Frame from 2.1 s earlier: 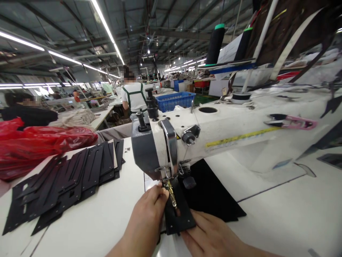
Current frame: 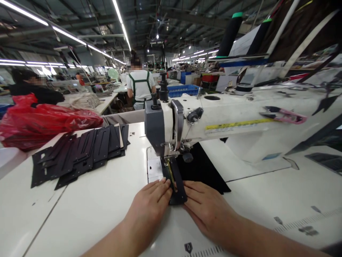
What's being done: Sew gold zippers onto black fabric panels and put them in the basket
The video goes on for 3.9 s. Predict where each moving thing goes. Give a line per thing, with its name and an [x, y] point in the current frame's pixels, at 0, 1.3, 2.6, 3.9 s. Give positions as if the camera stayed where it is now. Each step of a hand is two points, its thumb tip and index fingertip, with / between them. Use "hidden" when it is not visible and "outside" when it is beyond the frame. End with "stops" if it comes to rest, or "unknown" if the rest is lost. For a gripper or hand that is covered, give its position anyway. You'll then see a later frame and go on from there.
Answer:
black fabric panel with gold zipper and leather trim: [187, 176] [182, 161] [179, 158] [199, 169]
left hand: [170, 196]/[177, 191] [164, 171]/[169, 169] [164, 167]/[166, 170] [184, 182]/[189, 189]
right hand: [184, 202]/[172, 198] [177, 168]/[172, 174] [175, 165]/[170, 167] [183, 184]/[165, 203]

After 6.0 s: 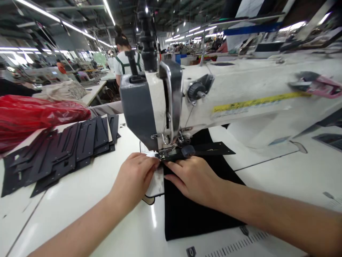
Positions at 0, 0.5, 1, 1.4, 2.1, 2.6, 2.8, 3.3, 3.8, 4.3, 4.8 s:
black fabric panel with gold zipper and leather trim: [195, 178] [194, 174] [194, 175] [192, 173] [187, 173] [181, 201] [193, 183] [188, 186] [195, 193] [197, 193] [200, 195]
left hand: [156, 164]/[161, 164] [157, 171]/[164, 168] [159, 166]/[162, 166] [158, 164]/[159, 166] [155, 170]/[160, 170] [154, 198]/[162, 183] [181, 201]/[193, 195] [170, 170]/[174, 174] [165, 213]/[184, 201] [163, 183]/[166, 186] [164, 182]/[167, 185]
right hand: [169, 174]/[167, 165] [173, 167]/[166, 161] [172, 164]/[167, 163] [171, 164]/[167, 164] [188, 173]/[187, 151] unknown

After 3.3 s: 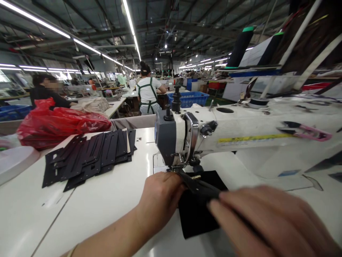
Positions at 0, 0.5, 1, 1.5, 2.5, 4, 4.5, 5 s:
black fabric panel with gold zipper and leather trim: [199, 196] [204, 207] [206, 212] [209, 214] [203, 215] [205, 208] [200, 201] [196, 196]
left hand: [183, 183]/[187, 187] [178, 220]/[194, 213] [175, 196]/[177, 199] [176, 195]/[177, 198] [174, 194]/[180, 185] [187, 218]/[188, 204] [186, 216]/[188, 203] [181, 204]/[179, 195]

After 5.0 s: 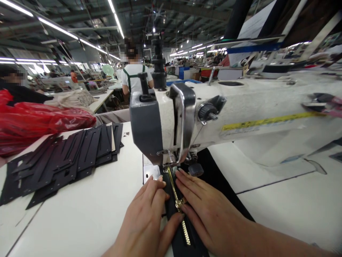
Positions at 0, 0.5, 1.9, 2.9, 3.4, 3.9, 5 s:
black fabric panel with gold zipper and leather trim: [192, 200] [186, 191] [186, 187] [184, 175] [182, 169] [181, 169] [191, 168]
left hand: [175, 212]/[173, 201] [172, 192]/[169, 189] [165, 191]/[169, 188] [164, 187]/[173, 185] [162, 179]/[167, 182] [162, 177]/[165, 179] [179, 207]/[178, 194]
right hand: [186, 203]/[174, 183] [179, 185]/[169, 174] unknown

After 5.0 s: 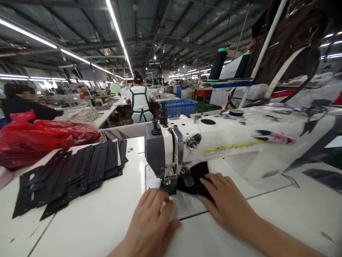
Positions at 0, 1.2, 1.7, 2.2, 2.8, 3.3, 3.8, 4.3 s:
black fabric panel with gold zipper and leather trim: [188, 180] [197, 197] [197, 198] [201, 200] [199, 204] [197, 201] [195, 199] [196, 203]
left hand: [179, 213]/[178, 202] [208, 247]/[218, 240] [230, 245]/[230, 225] [164, 203]/[165, 192] [164, 194]/[169, 192] [167, 191]/[168, 190] [166, 188]/[167, 190] [166, 190]/[166, 193]

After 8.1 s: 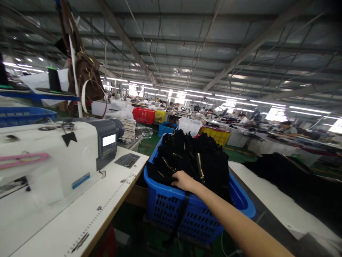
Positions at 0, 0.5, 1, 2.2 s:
black fabric panel with gold zipper: [167, 173] [124, 188] hidden hidden
right hand: [169, 178]/[169, 176] [143, 166]/[140, 170] unknown

